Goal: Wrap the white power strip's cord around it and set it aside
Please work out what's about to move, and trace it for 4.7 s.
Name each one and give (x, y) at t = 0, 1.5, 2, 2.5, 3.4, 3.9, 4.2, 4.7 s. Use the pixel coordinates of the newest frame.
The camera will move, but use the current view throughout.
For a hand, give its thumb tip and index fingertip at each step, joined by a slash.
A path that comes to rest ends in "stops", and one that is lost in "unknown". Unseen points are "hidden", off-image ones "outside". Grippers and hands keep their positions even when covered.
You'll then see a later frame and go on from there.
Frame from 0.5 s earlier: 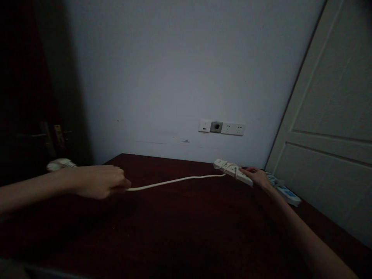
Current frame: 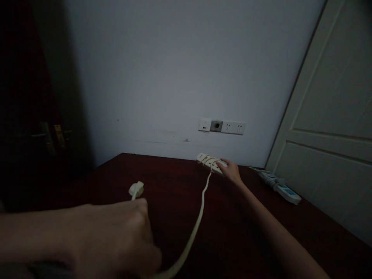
white Philips power strip with cord: (212, 164) (185, 141) (191, 156) (196, 155) (196, 149) stops
right hand: (218, 163)/(221, 160) (208, 140)/(204, 135) (209, 149)/(211, 148) (211, 148)/(214, 148) (207, 153)/(209, 150) (207, 158)/(208, 158) (209, 154)/(210, 155) (207, 156)/(208, 158)

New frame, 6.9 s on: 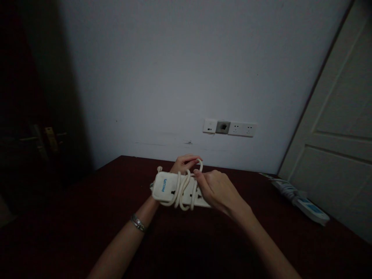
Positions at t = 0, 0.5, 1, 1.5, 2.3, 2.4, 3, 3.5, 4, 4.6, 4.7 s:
white Philips power strip with cord: (186, 191) (187, 184) (215, 154) (227, 150) (180, 221) (182, 222) (185, 204) (210, 162) (212, 172) (186, 206) (188, 206)
left hand: (198, 161)/(199, 160) (190, 155)/(192, 155) unknown
right hand: (194, 174)/(202, 190) (196, 183)/(202, 188) (222, 165)/(217, 160) (230, 155)/(230, 159) (192, 228)/(195, 222) (194, 229)/(197, 224) (198, 186)/(213, 203) (225, 157)/(231, 173) (220, 165)/(224, 179) (198, 186)/(206, 201) (198, 184)/(210, 201)

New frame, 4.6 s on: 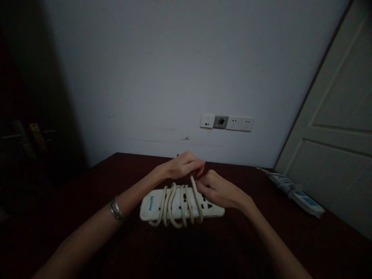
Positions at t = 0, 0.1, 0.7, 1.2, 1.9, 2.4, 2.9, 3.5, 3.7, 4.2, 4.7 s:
white Philips power strip with cord: (181, 205) (183, 205) (184, 191) (193, 171) (197, 160) (197, 159) (200, 166) (201, 156) (201, 157) (203, 163) (200, 162)
left hand: (206, 165)/(197, 180) (205, 164)/(198, 179) (185, 148)/(190, 159) (179, 150)/(182, 161) (185, 160)/(182, 151) (185, 163)/(184, 150) (188, 165)/(190, 157) (194, 165)/(184, 150) (195, 167)/(186, 151) (196, 174)/(193, 154) (193, 172)/(190, 154)
right hand: (194, 184)/(203, 198) (194, 182)/(207, 199) (194, 177)/(195, 170) (203, 166)/(209, 153) (207, 159)/(210, 161) (206, 163)/(207, 159) (219, 172)/(210, 159) (221, 154)/(225, 139) (225, 153)/(227, 138) (228, 159)/(222, 146) (219, 163)/(216, 146)

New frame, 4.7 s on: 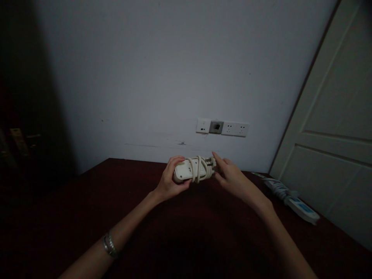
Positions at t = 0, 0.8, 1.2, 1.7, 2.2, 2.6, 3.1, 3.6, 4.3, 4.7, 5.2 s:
white Philips power strip with cord: (196, 170) (193, 167) (189, 177) (188, 175) (185, 176) (186, 171) (188, 173) (189, 176) (189, 177) (183, 171) (184, 168)
left hand: (189, 181)/(186, 162) (179, 163)/(177, 160) (177, 163)/(179, 170) (180, 165)/(174, 155) (183, 189)/(178, 150) (183, 187)/(184, 153) (185, 187)/(185, 162) (185, 187)/(186, 162) (186, 190)/(188, 166) (187, 181)/(182, 162) (184, 182)/(181, 162)
right hand: (216, 171)/(212, 152) (207, 177)/(206, 157) (197, 186)/(195, 169) (195, 182)/(194, 168) (193, 178)/(192, 166) (195, 180)/(193, 167) (194, 179)/(196, 168) (194, 184)/(195, 160) (195, 184)/(194, 167) (195, 181)/(195, 168) (187, 190)/(194, 169)

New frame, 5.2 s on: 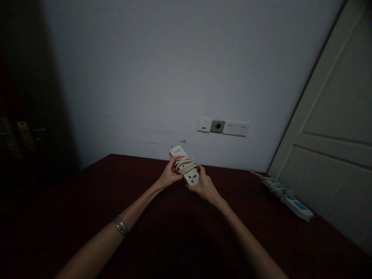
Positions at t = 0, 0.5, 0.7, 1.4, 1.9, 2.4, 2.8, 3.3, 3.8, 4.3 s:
white Philips power strip with cord: (185, 165) (187, 167) (185, 167) (186, 164) (186, 166) (187, 166) (190, 165) (188, 168) (188, 167) (190, 172)
left hand: (185, 178)/(182, 159) (186, 180)/(184, 162) (184, 178)/(181, 160) (176, 155)/(174, 157) (178, 161)/(171, 155) (181, 164)/(172, 154) (188, 171)/(177, 155) (182, 161)/(176, 158) (177, 160)/(177, 162) (177, 161)/(180, 167)
right hand: (187, 186)/(195, 166) (189, 188)/(194, 169) (189, 184)/(193, 167) (206, 175)/(198, 165) (201, 165)/(203, 159) (202, 163)/(200, 159) (205, 161)/(203, 156) (204, 160)/(200, 158) (199, 170)/(199, 160) (198, 175)/(197, 165)

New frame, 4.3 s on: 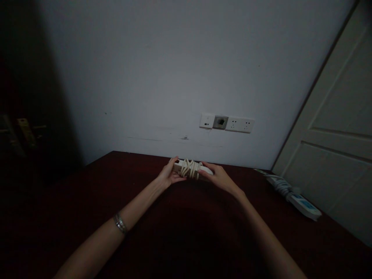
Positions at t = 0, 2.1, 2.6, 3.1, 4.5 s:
white Philips power strip with cord: (192, 169) hidden hidden (267, 185) (269, 190)
left hand: (179, 158)/(181, 164) (168, 170)/(172, 170) (167, 170)/(171, 171) (166, 171)/(171, 171) (172, 180)/(175, 179)

